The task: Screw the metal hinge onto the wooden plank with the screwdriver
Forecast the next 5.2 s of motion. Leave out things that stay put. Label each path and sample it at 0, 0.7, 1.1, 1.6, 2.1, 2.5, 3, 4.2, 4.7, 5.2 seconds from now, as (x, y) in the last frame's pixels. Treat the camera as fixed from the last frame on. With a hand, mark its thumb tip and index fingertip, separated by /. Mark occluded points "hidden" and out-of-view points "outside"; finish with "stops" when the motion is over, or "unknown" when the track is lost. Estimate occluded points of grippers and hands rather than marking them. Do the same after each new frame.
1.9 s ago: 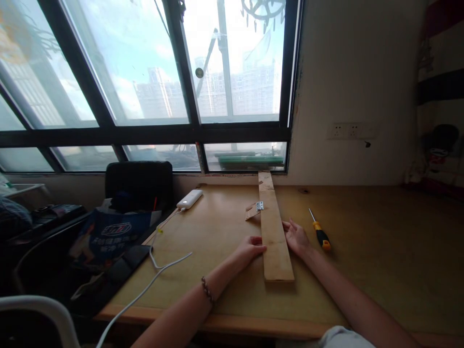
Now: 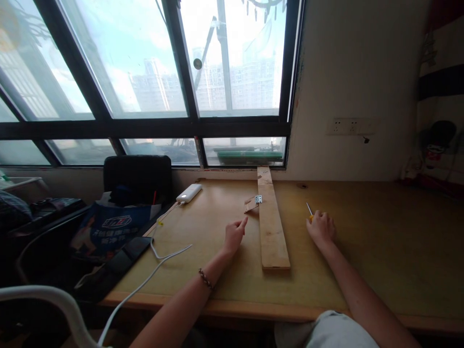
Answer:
yellow and black screwdriver: (313, 217) (303, 214) (304, 215) (303, 209) (303, 196) (279, 176) (275, 180) (271, 179) stops
left hand: (248, 217)/(243, 234) (248, 220)/(245, 229) (254, 220)/(251, 217) (257, 209)/(255, 204) (254, 201)/(255, 198) stops
right hand: (309, 219)/(316, 217) (306, 212)/(303, 204) (304, 213)/(304, 202) (303, 212)/(303, 201) (300, 193)/(298, 195) (273, 175)/(272, 178) (270, 180)/(270, 186) (264, 181)/(268, 181) stops

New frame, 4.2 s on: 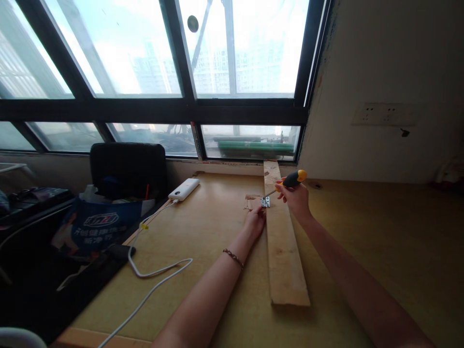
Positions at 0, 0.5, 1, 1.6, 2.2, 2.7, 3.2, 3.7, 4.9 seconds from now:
yellow and black screwdriver: (287, 182) (285, 182) (286, 180) (291, 182) (288, 184) (288, 184) (285, 182) (289, 182) (311, 229)
right hand: (276, 184)/(280, 182) (275, 184)/(285, 184) (276, 183)/(283, 180) (281, 180)/(286, 181) (279, 180)/(286, 186) (278, 181)/(287, 184) (276, 182)/(285, 179) (277, 180)/(288, 181) (318, 234)/(305, 228)

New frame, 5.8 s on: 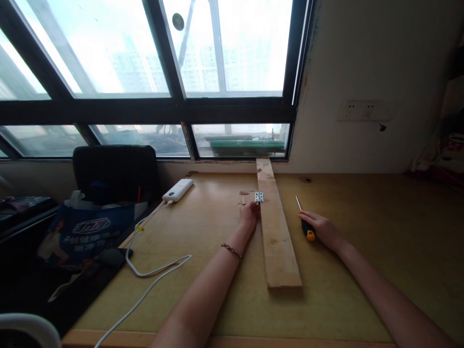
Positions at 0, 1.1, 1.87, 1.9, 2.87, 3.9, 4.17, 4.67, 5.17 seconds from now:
yellow and black screwdriver: (305, 223) (303, 213) stops
left hand: (256, 203)/(255, 202) (255, 202)/(254, 203) (248, 201)/(241, 199) (248, 202)/(239, 198) unknown
right hand: (314, 224)/(298, 216) (257, 209)/(261, 181) (255, 206)/(258, 190) stops

